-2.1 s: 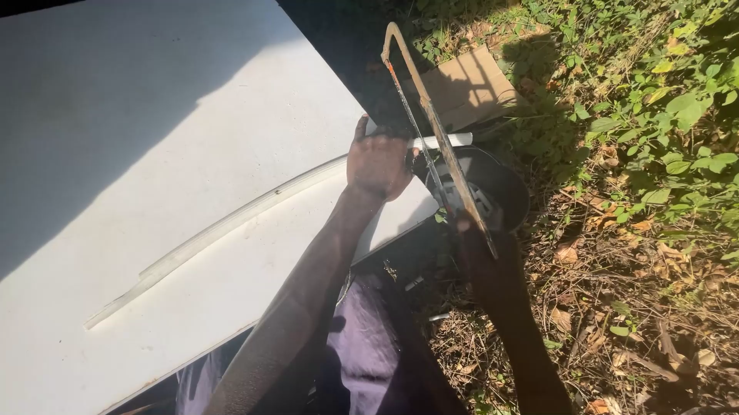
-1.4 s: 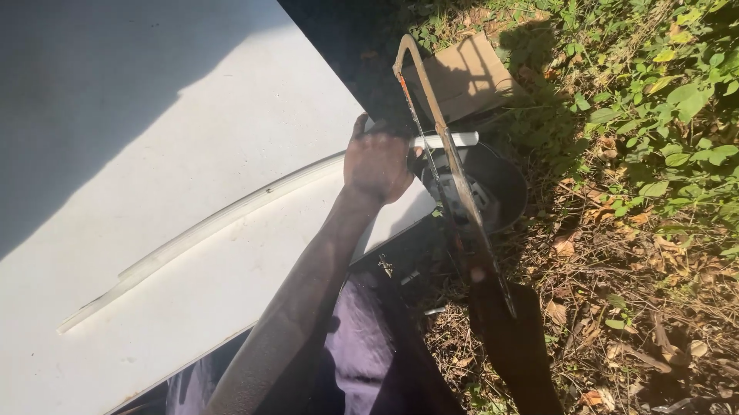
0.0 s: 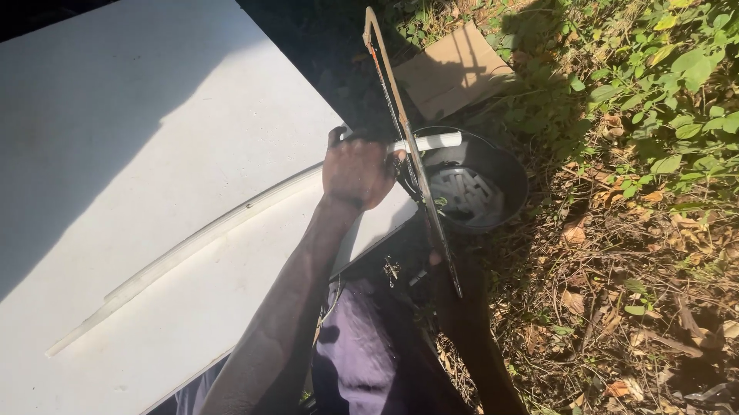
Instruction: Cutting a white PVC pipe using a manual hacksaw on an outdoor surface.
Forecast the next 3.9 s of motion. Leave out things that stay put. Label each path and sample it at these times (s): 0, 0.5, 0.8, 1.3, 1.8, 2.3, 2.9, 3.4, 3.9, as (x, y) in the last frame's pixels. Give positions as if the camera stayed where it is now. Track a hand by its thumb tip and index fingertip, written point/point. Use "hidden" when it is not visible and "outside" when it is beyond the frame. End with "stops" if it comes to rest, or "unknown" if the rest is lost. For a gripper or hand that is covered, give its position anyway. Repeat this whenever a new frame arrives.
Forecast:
metal hacksaw with orange blade: (413, 156) (417, 138) (425, 165) (420, 174) (425, 187) (424, 188) (455, 175) (453, 117) (427, 109)
left hand: (393, 156)/(387, 165) (400, 151)/(384, 165) (401, 154)/(382, 174) (401, 146)/(384, 166) (402, 143)/(375, 176) (402, 147)/(385, 169) (390, 157)/(379, 168) (399, 161)/(363, 182) (385, 167)/(379, 161)
right hand: (435, 257)/(428, 274) (435, 244)/(436, 279) (443, 279)/(451, 319) (434, 288)/(442, 321) (443, 299)/(451, 331) (441, 298)/(450, 331) (472, 298)/(448, 291) (444, 229)/(449, 271) (432, 212)/(426, 235)

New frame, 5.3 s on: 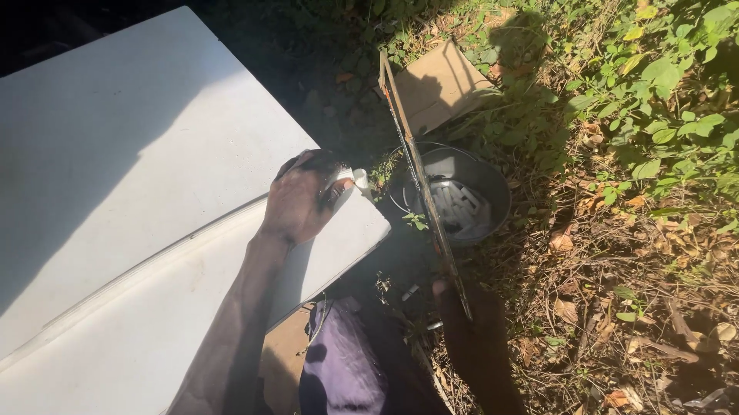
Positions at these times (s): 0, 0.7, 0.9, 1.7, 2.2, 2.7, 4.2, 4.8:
metal hacksaw with orange blade: (421, 184) (261, 240) (224, 263) (272, 235) (272, 235) (272, 235) (354, 239) (357, 213)
long white PVC pipe: (173, 256) (43, 333) (55, 331) (139, 281) (140, 295) (135, 301) (187, 281) (248, 233)
short white PVC pipe piece: (360, 179) (275, 172) (284, 190) (364, 199) (462, 338) (473, 207) hidden hidden
left hand: (350, 178)/(349, 176) (214, 145)/(218, 176) (242, 165)/(239, 187) (340, 196)/(299, 234) (330, 208)/(317, 194) (320, 219)/(311, 207) (304, 212)/(307, 204) (365, 186)/(360, 183)
right hand: (442, 285)/(432, 290) (330, 275)/(358, 258) (319, 271)/(318, 287) (357, 209)/(371, 191) (471, 314)/(465, 319) (461, 257)/(456, 254) (450, 256)/(459, 291) (436, 282)/(435, 314)

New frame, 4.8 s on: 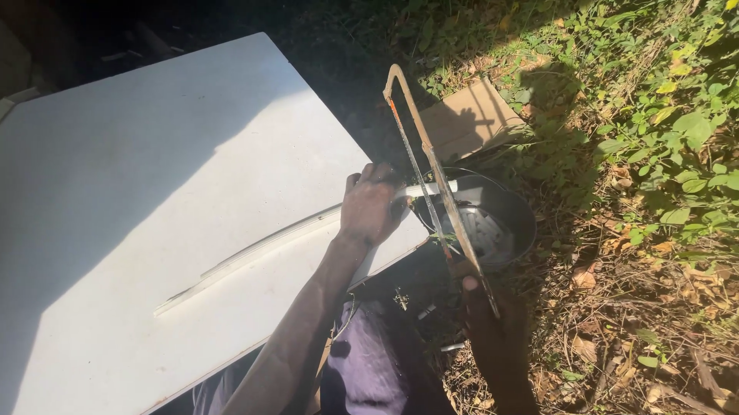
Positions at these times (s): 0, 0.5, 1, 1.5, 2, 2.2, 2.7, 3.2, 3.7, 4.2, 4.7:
metal hacksaw with orange blade: (445, 194) (415, 201) (410, 204) (409, 215) (408, 197) (412, 212) (410, 182) (430, 217) (403, 184) (407, 172) (422, 161)
long white PVC pipe: (300, 228) (303, 229) (302, 228) (305, 231) (299, 229) (299, 232) (303, 232) (305, 224) (305, 224) (315, 226) (317, 220)
right hand: (468, 284)/(464, 314) (454, 281)/(450, 308) (454, 287)/(444, 288) (458, 282)/(460, 317) (463, 292)/(457, 276) (461, 301)/(458, 302) (449, 268)/(454, 262) (472, 306)/(468, 305) (460, 265)/(453, 251) (459, 276)/(475, 270) (465, 257)/(462, 240)

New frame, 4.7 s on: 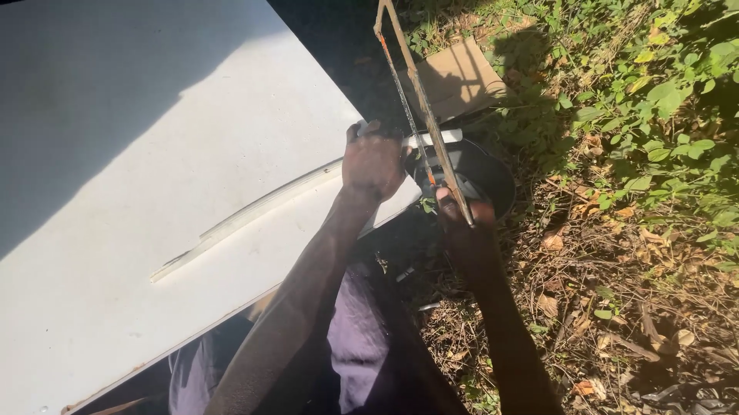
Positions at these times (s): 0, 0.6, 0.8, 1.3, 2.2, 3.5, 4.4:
metal hacksaw with orange blade: (428, 118) (429, 124) (441, 170) (431, 144) (455, 207) (442, 209) (425, 180)
right hand: (453, 224)/(451, 207) (444, 214)/(449, 208) (463, 262)/(470, 291) (455, 238)/(453, 241) (473, 299)/(469, 339) (455, 300)/(469, 346) (434, 279)/(440, 314)

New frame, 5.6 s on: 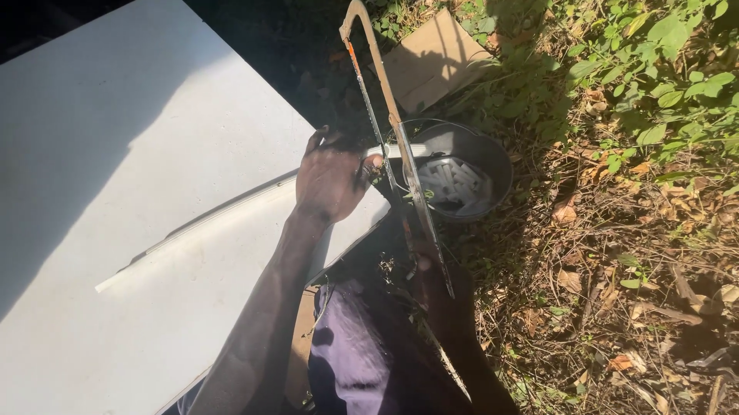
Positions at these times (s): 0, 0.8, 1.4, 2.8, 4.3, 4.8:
metal hacksaw with orange blade: (405, 152) (404, 126) (327, 152) (272, 200) (289, 218) (289, 218)
long white PVC pipe: (256, 201) (255, 196) (178, 227) (121, 238) (84, 272) (103, 257)
short white PVC pipe piece: hidden hidden hidden hidden (455, 273) (480, 151)
left hand: (381, 155)/(364, 169) (375, 161)/(355, 171) (303, 179)/(285, 179) (234, 186)/(227, 175) (241, 207)/(235, 188) (242, 211)/(233, 188)
right hand: (426, 261)/(411, 261) (423, 233)/(430, 275) (366, 263)/(369, 237) (314, 283)/(340, 306) (454, 241)/(442, 255) (494, 187)/(482, 188)

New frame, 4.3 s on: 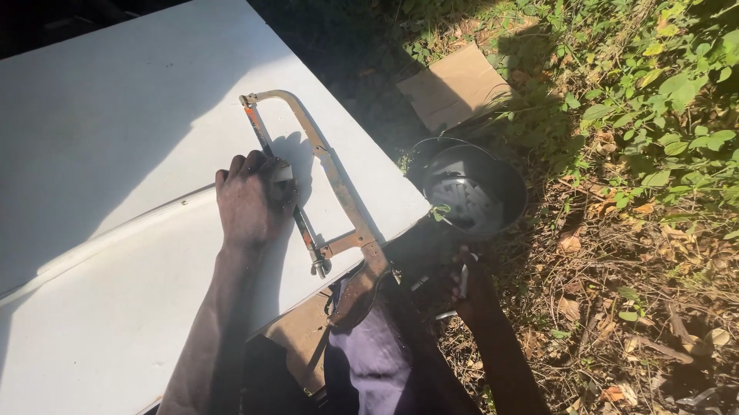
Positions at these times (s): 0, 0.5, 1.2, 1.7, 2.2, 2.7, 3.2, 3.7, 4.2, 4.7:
metal hacksaw with orange blade: (335, 196) (335, 196) (335, 196) (342, 202) (477, 149) (458, 159) (426, 174) (427, 173) (422, 173) (418, 174)
long white PVC pipe: (141, 225) (157, 214) (151, 225) (138, 235) (223, 212) (304, 192) (314, 180) stops
short white PVC pipe piece: (465, 278) (494, 171) hidden hidden hidden hidden hidden hidden hidden hidden
left hand: (286, 186)/(282, 168) (285, 190)/(279, 169) (296, 183)/(292, 169) (255, 183)/(242, 166) (278, 200)/(283, 199) (383, 169)/(378, 160) (391, 162)/(380, 164) (392, 160)/(385, 152) (390, 159)/(388, 157) (390, 159)/(388, 157)
right hand: (467, 248)/(454, 260) (504, 205)/(492, 206) (412, 279)/(380, 293) (363, 294)/(352, 282) (471, 264)/(462, 274) (487, 266)/(481, 315) (456, 265)/(445, 267) (455, 258)/(444, 291) (453, 262)/(435, 264) (451, 263)/(432, 252)

